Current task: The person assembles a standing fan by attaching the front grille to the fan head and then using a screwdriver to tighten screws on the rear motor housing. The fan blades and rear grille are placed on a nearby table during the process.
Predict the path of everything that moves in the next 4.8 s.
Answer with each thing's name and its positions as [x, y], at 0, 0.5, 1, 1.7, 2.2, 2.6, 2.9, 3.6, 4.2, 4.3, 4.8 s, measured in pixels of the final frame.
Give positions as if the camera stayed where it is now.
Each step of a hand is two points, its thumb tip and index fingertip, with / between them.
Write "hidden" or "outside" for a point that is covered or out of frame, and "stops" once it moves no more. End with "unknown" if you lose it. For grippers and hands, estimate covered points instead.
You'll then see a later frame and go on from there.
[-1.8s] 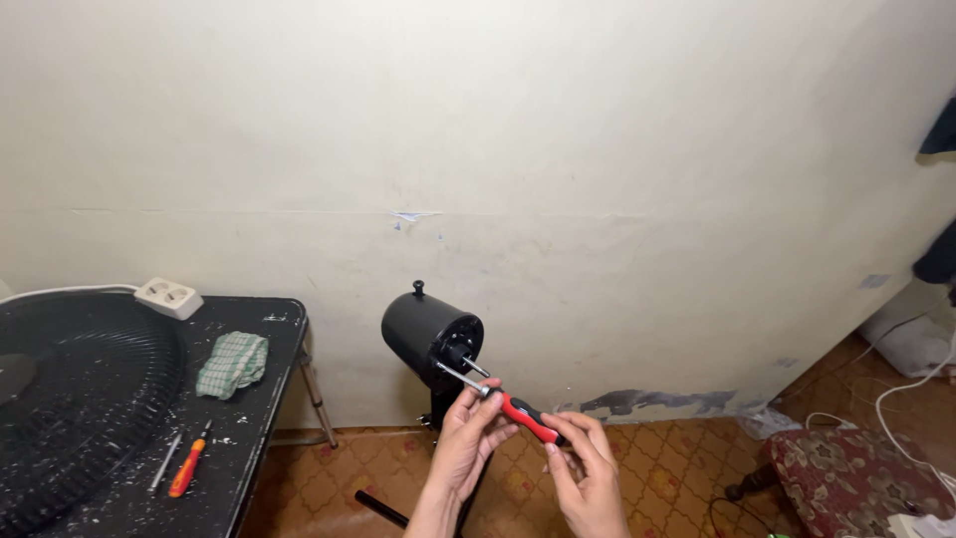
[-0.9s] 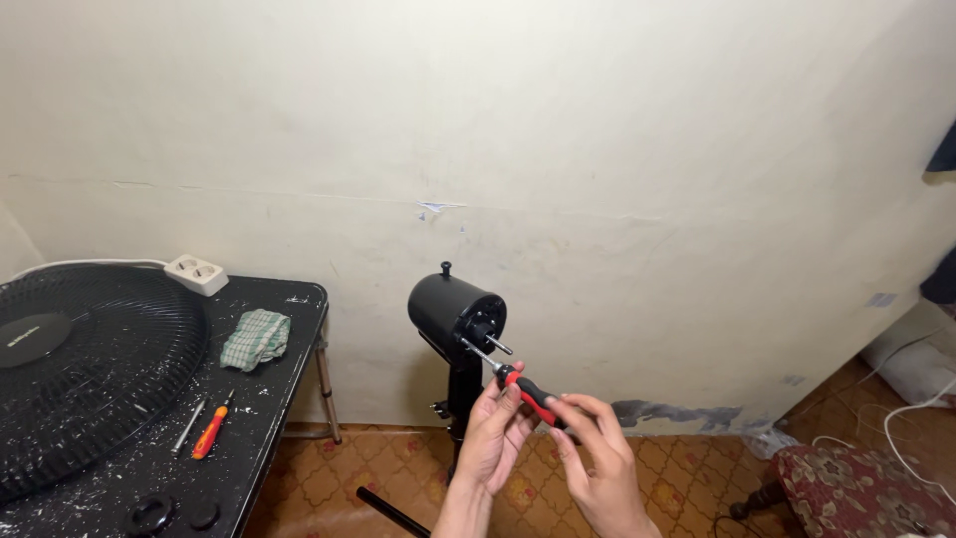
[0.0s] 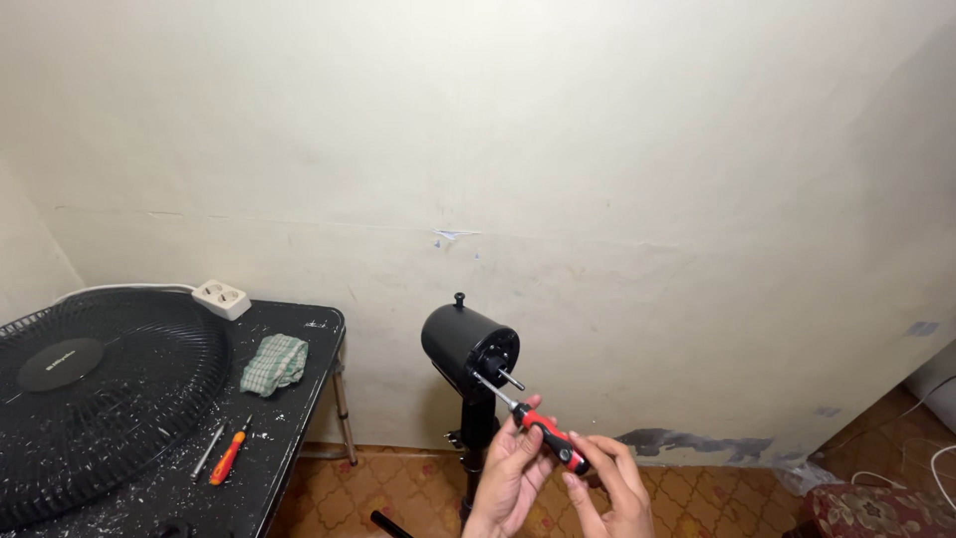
left hand: [534, 429]/[537, 399] [525, 430]/[533, 401] [528, 422]/[539, 403] [533, 421]/[536, 393] [543, 436]/[535, 405] [541, 433]/[541, 406] [544, 437]/[536, 405] [542, 420]/[541, 390] [544, 420]/[545, 391] [542, 421]/[545, 390] [481, 383]/[495, 378]
right hand: [573, 474]/[577, 437] [573, 462]/[575, 435] [575, 456]/[585, 424] [571, 452]/[581, 420] [572, 476]/[584, 439] [573, 474]/[579, 445] [581, 470]/[586, 443] [589, 445]/[593, 422] [583, 447]/[586, 411] [582, 441]/[584, 415] [571, 453]/[560, 433]

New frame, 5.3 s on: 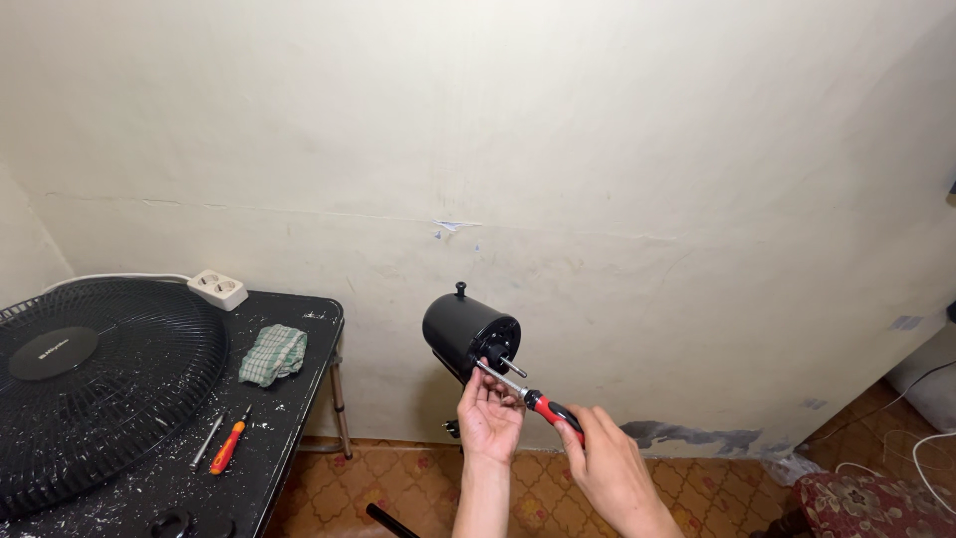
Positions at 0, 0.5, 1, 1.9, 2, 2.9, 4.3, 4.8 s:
red and black screwdriver: [539, 403] [535, 413] [536, 415] [536, 411] [537, 415] [532, 419] [520, 414] [524, 424]
right hand: [560, 429]/[569, 408] [546, 442]/[551, 405] [548, 448]/[550, 408] [550, 445]/[547, 401] [547, 446]/[548, 405] [543, 440]/[546, 415] [531, 435]/[522, 395] [531, 443]/[522, 405]

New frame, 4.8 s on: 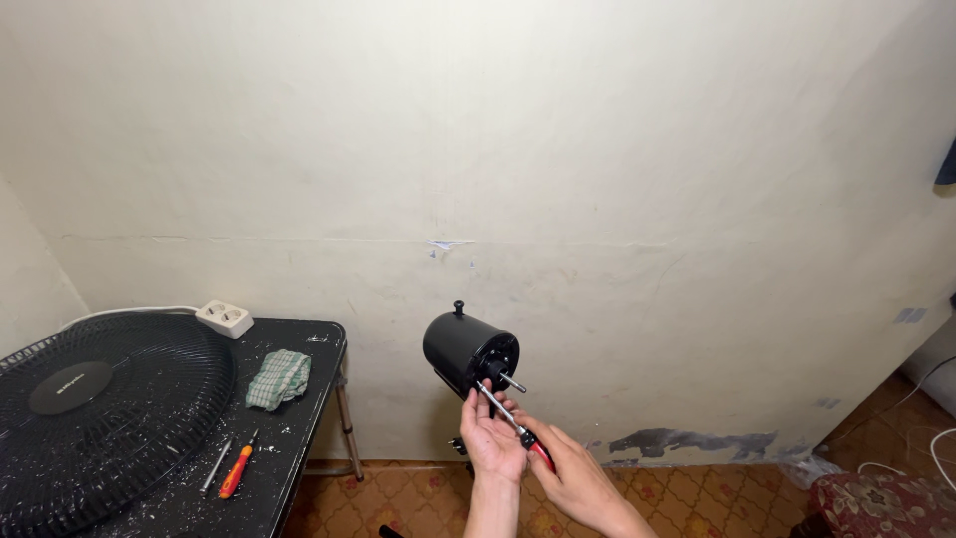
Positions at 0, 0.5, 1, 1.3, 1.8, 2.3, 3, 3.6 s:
red and black screwdriver: [524, 435] [526, 441] [532, 442] [529, 447] [496, 453] [354, 444] [273, 446] [247, 440]
left hand: [472, 392]/[488, 384] [477, 387]/[494, 382] [485, 391]/[495, 385] [474, 396]/[484, 391] [484, 447]/[487, 430] [359, 497]/[333, 467] [268, 482]/[250, 454] [259, 463]/[242, 446]
right hand: [531, 454]/[522, 416] [533, 458]/[524, 422] [536, 460]/[527, 423] [533, 464]/[531, 432] [495, 465]/[495, 440] [369, 439]/[362, 433] [269, 440]/[279, 449] [291, 437]/[299, 437]

